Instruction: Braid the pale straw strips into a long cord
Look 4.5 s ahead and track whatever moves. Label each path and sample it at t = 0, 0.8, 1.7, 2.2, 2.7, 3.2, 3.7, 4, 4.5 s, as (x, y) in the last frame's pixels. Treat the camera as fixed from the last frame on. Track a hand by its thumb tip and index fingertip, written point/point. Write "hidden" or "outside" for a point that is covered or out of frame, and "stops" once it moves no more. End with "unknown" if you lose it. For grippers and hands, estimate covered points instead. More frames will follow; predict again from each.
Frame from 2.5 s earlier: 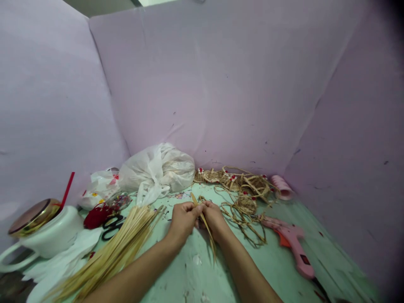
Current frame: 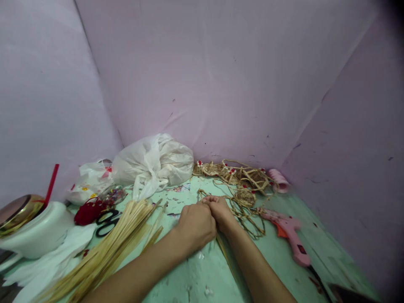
right hand: (202, 202)/(203, 203) (201, 201)/(202, 205) (202, 205)/(203, 205) (201, 209)/(200, 213) (204, 196)/(202, 200) (200, 205)/(202, 209) stops

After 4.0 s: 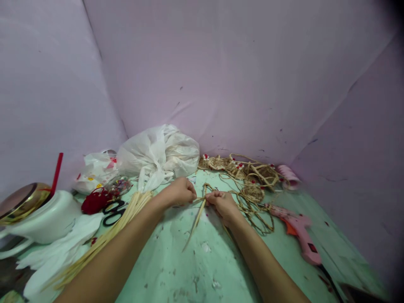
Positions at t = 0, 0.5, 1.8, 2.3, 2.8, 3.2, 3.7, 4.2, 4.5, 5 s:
pale straw strip: hidden (124, 274) (175, 221) (179, 226) (193, 243) (189, 217) (214, 246) (215, 245) stops
left hand: (194, 196)/(195, 200) (167, 160)/(164, 162) (191, 196)/(193, 199) (199, 198)/(199, 203) (205, 198)/(203, 202) (203, 196)/(199, 198) (206, 199)/(203, 197) (206, 200)/(204, 201) (207, 198)/(206, 200) (206, 200)/(202, 198)

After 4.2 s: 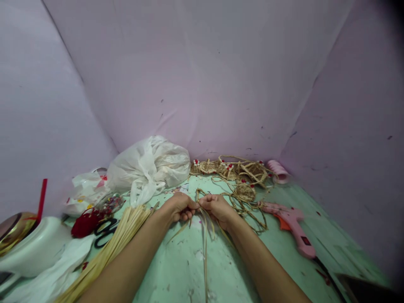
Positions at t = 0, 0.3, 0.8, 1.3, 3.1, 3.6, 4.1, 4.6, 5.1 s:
pale straw strip: (205, 254) (207, 253) (208, 253) (208, 252) (211, 265) (222, 260) hidden hidden hidden
left hand: (197, 207)/(196, 209) (197, 205)/(197, 207) (197, 207)/(192, 206) (196, 208)/(192, 208) (202, 219)/(200, 220) (196, 210)/(198, 214) (197, 211)/(194, 212) (195, 210)/(187, 211) (189, 215)/(188, 217)
right hand: (198, 204)/(200, 206) (198, 206)/(201, 208) (202, 209)/(200, 210) (201, 214)/(200, 220) (198, 211)/(203, 213) (195, 210)/(198, 214) (202, 213)/(202, 218) (201, 200)/(200, 208) (196, 212)/(198, 216)

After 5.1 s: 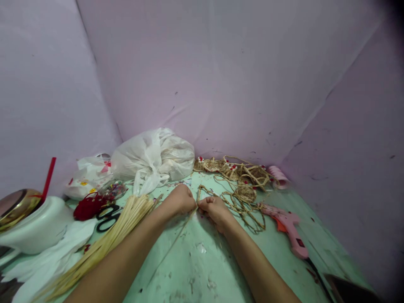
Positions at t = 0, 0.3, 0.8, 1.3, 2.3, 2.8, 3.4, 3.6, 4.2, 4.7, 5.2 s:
right hand: (199, 207)/(202, 211) (202, 208)/(201, 209) (201, 207)/(202, 208) (205, 207)/(202, 208) (207, 196)/(207, 202) (200, 209)/(202, 212) (200, 210)/(201, 210) (199, 209)/(200, 211) (201, 216)/(200, 220) (203, 199)/(204, 203) (196, 208)/(199, 212)

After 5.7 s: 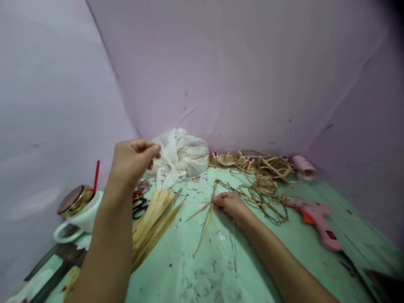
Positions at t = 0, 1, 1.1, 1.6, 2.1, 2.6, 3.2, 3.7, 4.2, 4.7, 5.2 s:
wide pale straw strip: hidden hidden (165, 179) (176, 248) (183, 230) (189, 218) (191, 217) (190, 217) (190, 219) (187, 238) (212, 240)

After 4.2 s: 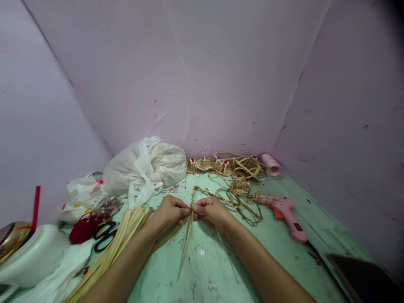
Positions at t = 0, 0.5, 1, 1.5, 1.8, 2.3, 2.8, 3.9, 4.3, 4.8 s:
wide pale straw strip: (165, 239) (163, 263) (190, 259) (212, 249) (219, 247) (218, 254) (227, 265) (217, 271) (213, 272) hidden
left hand: (190, 212)/(189, 216) (189, 213)/(188, 218) (192, 214)/(186, 215) (194, 215)/(191, 217) (192, 214)/(188, 217) (192, 218)/(189, 218) (190, 217)/(184, 216) (191, 220)/(191, 223) (190, 220)/(189, 221) (186, 219)/(187, 222)
right hand: (192, 207)/(194, 211) (191, 209)/(193, 214) (195, 210)/(196, 211) (193, 209)/(197, 212) (192, 209)/(196, 213) (197, 214)/(201, 219) (193, 224)/(193, 230) (187, 221)/(192, 222) (188, 222)/(192, 222) (193, 216)/(194, 222)

